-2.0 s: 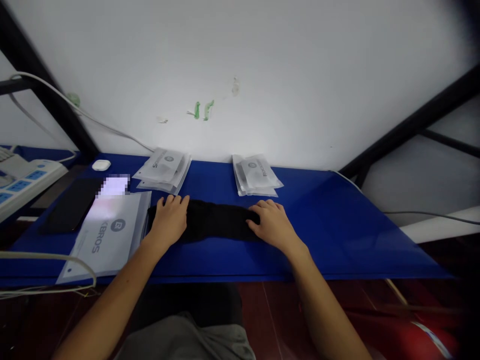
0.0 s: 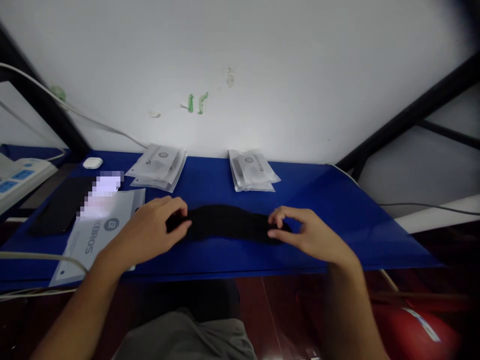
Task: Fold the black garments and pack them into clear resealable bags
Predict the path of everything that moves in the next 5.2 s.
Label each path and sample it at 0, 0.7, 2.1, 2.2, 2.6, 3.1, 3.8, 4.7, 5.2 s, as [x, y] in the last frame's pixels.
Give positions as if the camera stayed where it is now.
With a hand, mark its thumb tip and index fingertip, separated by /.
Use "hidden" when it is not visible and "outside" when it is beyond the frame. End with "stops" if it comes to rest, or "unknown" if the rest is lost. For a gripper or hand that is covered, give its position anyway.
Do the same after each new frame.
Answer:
black garment: [223, 222] [213, 252] [214, 214] [214, 217] [212, 233] [212, 226] [208, 229] [211, 221] [204, 216]
left hand: [183, 218]/[183, 216] [194, 229]/[186, 232] [177, 224]/[180, 222] [179, 240]/[176, 237] [207, 248]/[202, 219] [206, 236]/[201, 209] [184, 276]/[187, 252] [167, 225]/[174, 216] [186, 243]/[192, 224]
right hand: [271, 225]/[283, 228] [241, 222]/[234, 224] [258, 224]/[253, 222] [261, 240]/[260, 237] [230, 233]/[231, 211] [232, 225]/[233, 205] [242, 263]/[242, 250] [259, 224]/[257, 222] [240, 244]/[234, 226]

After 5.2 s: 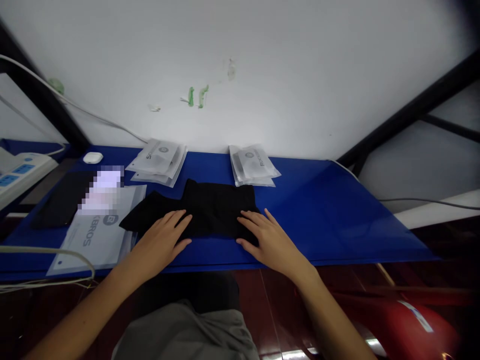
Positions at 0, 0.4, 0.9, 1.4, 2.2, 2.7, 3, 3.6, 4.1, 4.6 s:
black garment: [204, 210] [204, 210] [213, 220] [203, 214] [208, 214] [210, 215] [208, 214] [192, 215] [221, 214] [211, 215]
left hand: [186, 236]/[192, 218] [174, 228]/[183, 227] [174, 210]/[179, 211] [202, 229]/[198, 204] [203, 228]/[204, 209] [204, 229]/[206, 210] [183, 222]/[186, 201] [172, 227]/[173, 204] [198, 231]/[201, 211] [169, 222]/[169, 205]
right hand: [240, 237]/[234, 220] [249, 229]/[237, 226] [256, 216]/[253, 216] [224, 226]/[227, 204] [252, 211]/[262, 215] [259, 210]/[267, 205] [253, 203]/[261, 199] [211, 229]/[211, 207] [253, 209]/[263, 202] [250, 212]/[258, 208]

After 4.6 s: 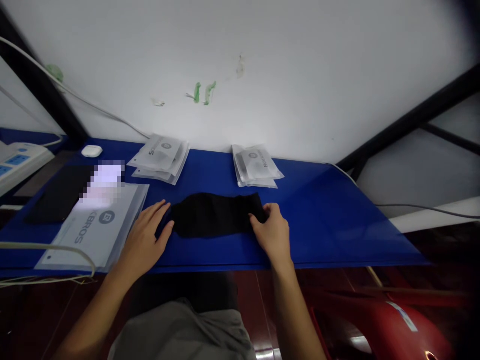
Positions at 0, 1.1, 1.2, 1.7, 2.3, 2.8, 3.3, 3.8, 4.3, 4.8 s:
black garment: [215, 215] [200, 214] [200, 214] [200, 214] [205, 217] [255, 216] [256, 216] [255, 226] [255, 224] [250, 221]
frosted resealable bag: [96, 226] [96, 226] [96, 226] [96, 226] [106, 234] [194, 214] [196, 199] [212, 197] [208, 187] [215, 187]
left hand: [173, 221]/[172, 203] [166, 219]/[164, 203] [167, 220]/[165, 203] [157, 221]/[163, 209] [144, 227]/[147, 224] [208, 228]/[214, 231] [202, 214]/[205, 215] [214, 208]/[220, 210] [200, 200]/[203, 200] [207, 196]/[209, 198]
right hand: [253, 213]/[261, 209] [184, 226]/[194, 203] [184, 227]/[193, 203] [189, 227]/[194, 205] [204, 224]/[202, 208] [259, 221]/[251, 207] [264, 224]/[248, 212] [262, 228]/[248, 234] [261, 221]/[255, 214] [234, 221]/[232, 207]

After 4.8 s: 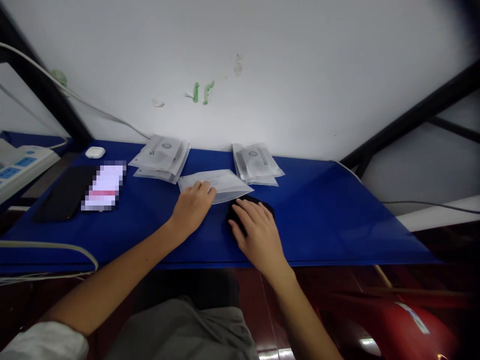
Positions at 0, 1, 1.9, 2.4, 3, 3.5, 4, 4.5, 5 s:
left hand: [206, 195]/[209, 196] [207, 177]/[207, 170] [204, 154]/[195, 152] [196, 151]/[188, 151] [203, 159]/[195, 153] [212, 202]/[207, 196] [203, 193]/[204, 196] [195, 190]/[199, 186] [194, 189]/[199, 187]
right hand: [233, 218]/[231, 205] [225, 192]/[217, 185] [225, 153]/[221, 154] [232, 149]/[229, 150] [229, 149]/[224, 151] [240, 197]/[243, 185] [219, 211]/[215, 198] [214, 206]/[214, 208] [203, 208]/[212, 207]

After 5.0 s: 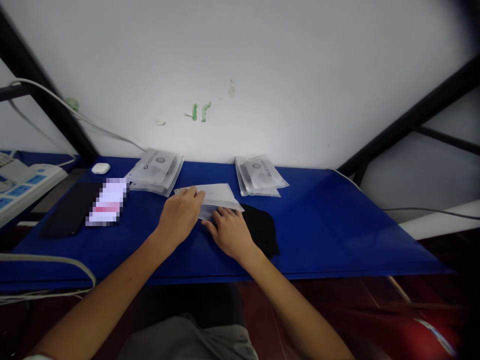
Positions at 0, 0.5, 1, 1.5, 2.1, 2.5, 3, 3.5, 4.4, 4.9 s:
black garment: [259, 231] [249, 227] [244, 231] [232, 233] [225, 234] [225, 233] [223, 226] [224, 227] [215, 216] [207, 209]
frosted resealable bag: [209, 200] [208, 199] [209, 194] [208, 193] [207, 189] [207, 190] [207, 190] [207, 192] [208, 185] [204, 186]
left hand: [194, 201]/[199, 200] [205, 204]/[207, 200] [199, 200]/[208, 193] [205, 200]/[210, 197] [204, 198]/[208, 196] [205, 198]/[207, 196] [205, 198]/[208, 196] [203, 200]/[205, 202] [206, 204]/[209, 206] [189, 208]/[195, 207]
right hand: [203, 220]/[212, 219] [239, 223]/[234, 219] [236, 237]/[242, 216] [224, 240]/[229, 225] [220, 272]/[224, 221] [227, 258]/[222, 223] [237, 237]/[221, 217] [238, 235]/[225, 225] [218, 214]/[206, 206] [212, 207]/[200, 198]

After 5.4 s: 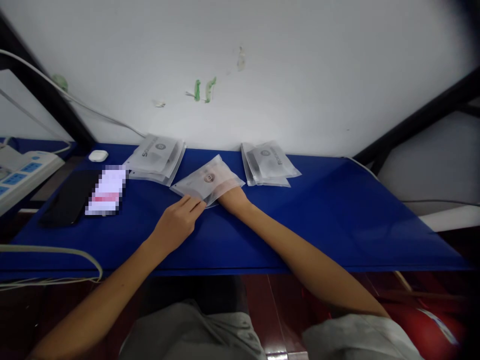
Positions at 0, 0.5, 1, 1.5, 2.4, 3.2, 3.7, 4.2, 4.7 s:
frosted resealable bag: [209, 181] [211, 185] [209, 186] [208, 186] [209, 187] [210, 188] [210, 190] [206, 192] [208, 189]
left hand: [195, 207]/[206, 206] [186, 205]/[191, 204] [181, 210]/[186, 205] [178, 210]/[186, 208] [180, 209]/[189, 208] [182, 212]/[191, 210] [178, 206]/[189, 203] [174, 188]/[184, 190] [177, 189]/[187, 189]

